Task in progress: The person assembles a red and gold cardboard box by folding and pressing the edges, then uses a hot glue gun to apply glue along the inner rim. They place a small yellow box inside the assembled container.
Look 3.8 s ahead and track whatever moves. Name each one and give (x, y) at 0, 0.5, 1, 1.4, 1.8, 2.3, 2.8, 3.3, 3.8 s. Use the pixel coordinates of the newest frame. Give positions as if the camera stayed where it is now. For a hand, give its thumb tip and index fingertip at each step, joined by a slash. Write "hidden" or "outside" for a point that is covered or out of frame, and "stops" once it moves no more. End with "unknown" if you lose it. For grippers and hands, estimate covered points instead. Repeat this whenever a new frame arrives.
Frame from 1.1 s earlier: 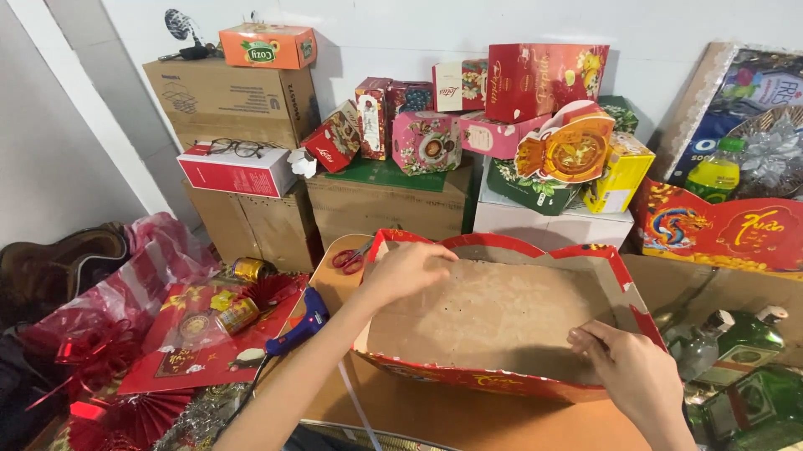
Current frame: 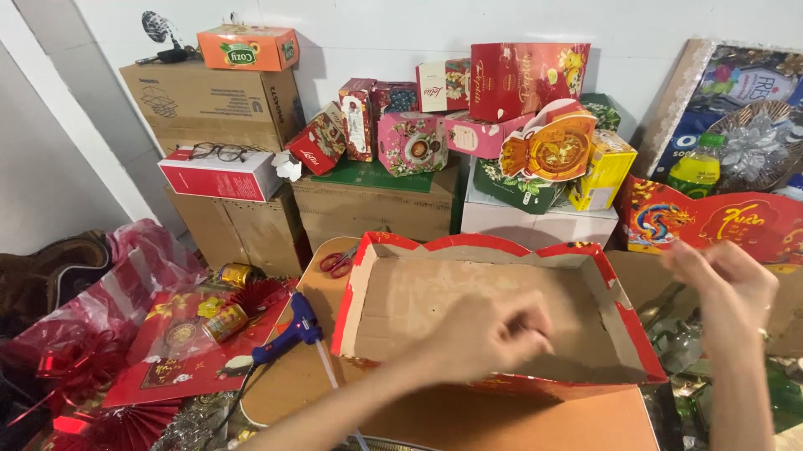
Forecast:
yellow Sapies snack box: (604, 170) (604, 170) (607, 169) (606, 166) (654, 156) (532, 217) (487, 245) stops
right hand: (682, 255)/(685, 265) (642, 188)/(638, 183) (604, 190)/(636, 154) (600, 178)/(627, 156) (673, 171)/(713, 154) (583, 213)/(579, 179) (518, 241)/(511, 208) (511, 249)/(511, 213) (502, 254)/(507, 213)

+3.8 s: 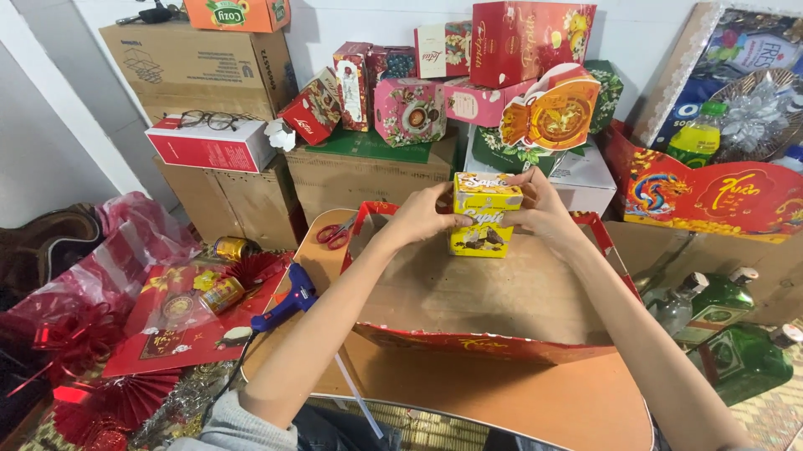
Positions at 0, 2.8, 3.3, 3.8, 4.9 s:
left hand: (473, 226)/(460, 195) (475, 229)/(452, 190) (472, 230)/(455, 194) (469, 227)/(455, 190) (464, 190)/(468, 185)

